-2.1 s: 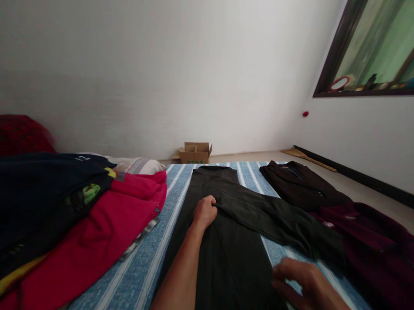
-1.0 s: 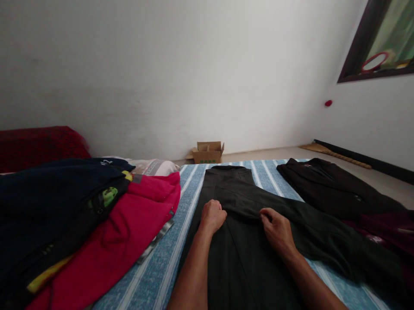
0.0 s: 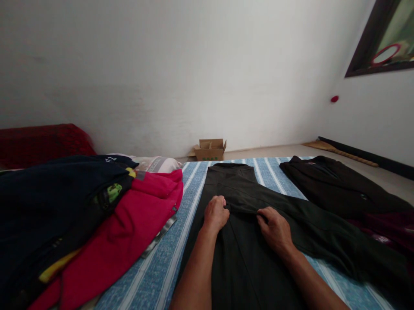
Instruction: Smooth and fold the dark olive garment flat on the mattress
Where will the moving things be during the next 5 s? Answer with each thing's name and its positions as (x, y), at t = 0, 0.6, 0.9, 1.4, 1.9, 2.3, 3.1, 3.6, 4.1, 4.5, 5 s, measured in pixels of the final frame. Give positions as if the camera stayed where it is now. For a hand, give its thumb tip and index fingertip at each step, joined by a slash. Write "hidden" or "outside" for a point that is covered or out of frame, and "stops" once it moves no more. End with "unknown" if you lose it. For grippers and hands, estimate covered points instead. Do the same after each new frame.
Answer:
right hand: (260, 216)/(256, 216) (255, 222)/(254, 226) (256, 222)/(254, 225) (242, 218)/(238, 217) (242, 221)/(237, 221) (240, 222)/(234, 220) (238, 225)/(232, 227) (236, 226)/(228, 219) (235, 227)/(226, 220) (234, 226)/(227, 222) (236, 227)/(230, 223)

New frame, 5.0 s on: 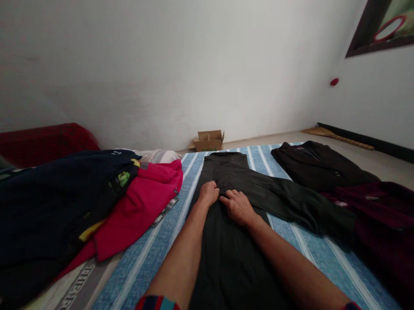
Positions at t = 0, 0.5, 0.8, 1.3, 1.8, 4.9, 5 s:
left hand: (217, 189)/(217, 190) (220, 192)/(221, 195) (221, 187)/(223, 189) (235, 188)/(230, 182) (236, 190)/(230, 183) (214, 183)/(214, 176) (211, 189)/(212, 181)
right hand: (225, 203)/(221, 201) (228, 205)/(224, 204) (264, 196)/(263, 196) (314, 199)/(322, 203) (317, 199)/(317, 201) (179, 304)/(183, 300) (180, 298)/(182, 300)

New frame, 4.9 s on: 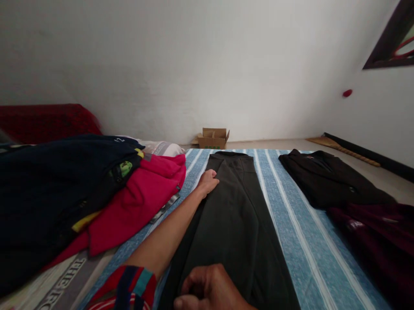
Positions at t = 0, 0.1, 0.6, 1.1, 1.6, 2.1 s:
dark olive long-sleeved garment: (232, 205) (230, 208) (233, 223) (231, 238) (229, 239) (230, 221)
left hand: (218, 182)/(219, 175) (216, 188)/(216, 180) (201, 249)/(202, 233) (185, 295)/(195, 278) outside/(200, 294) (224, 236)/(224, 217)
right hand: outside/(179, 309) (178, 308)/(179, 309) (220, 279)/(218, 275) outside/(212, 279) outside/(213, 274) (231, 238)/(241, 215)

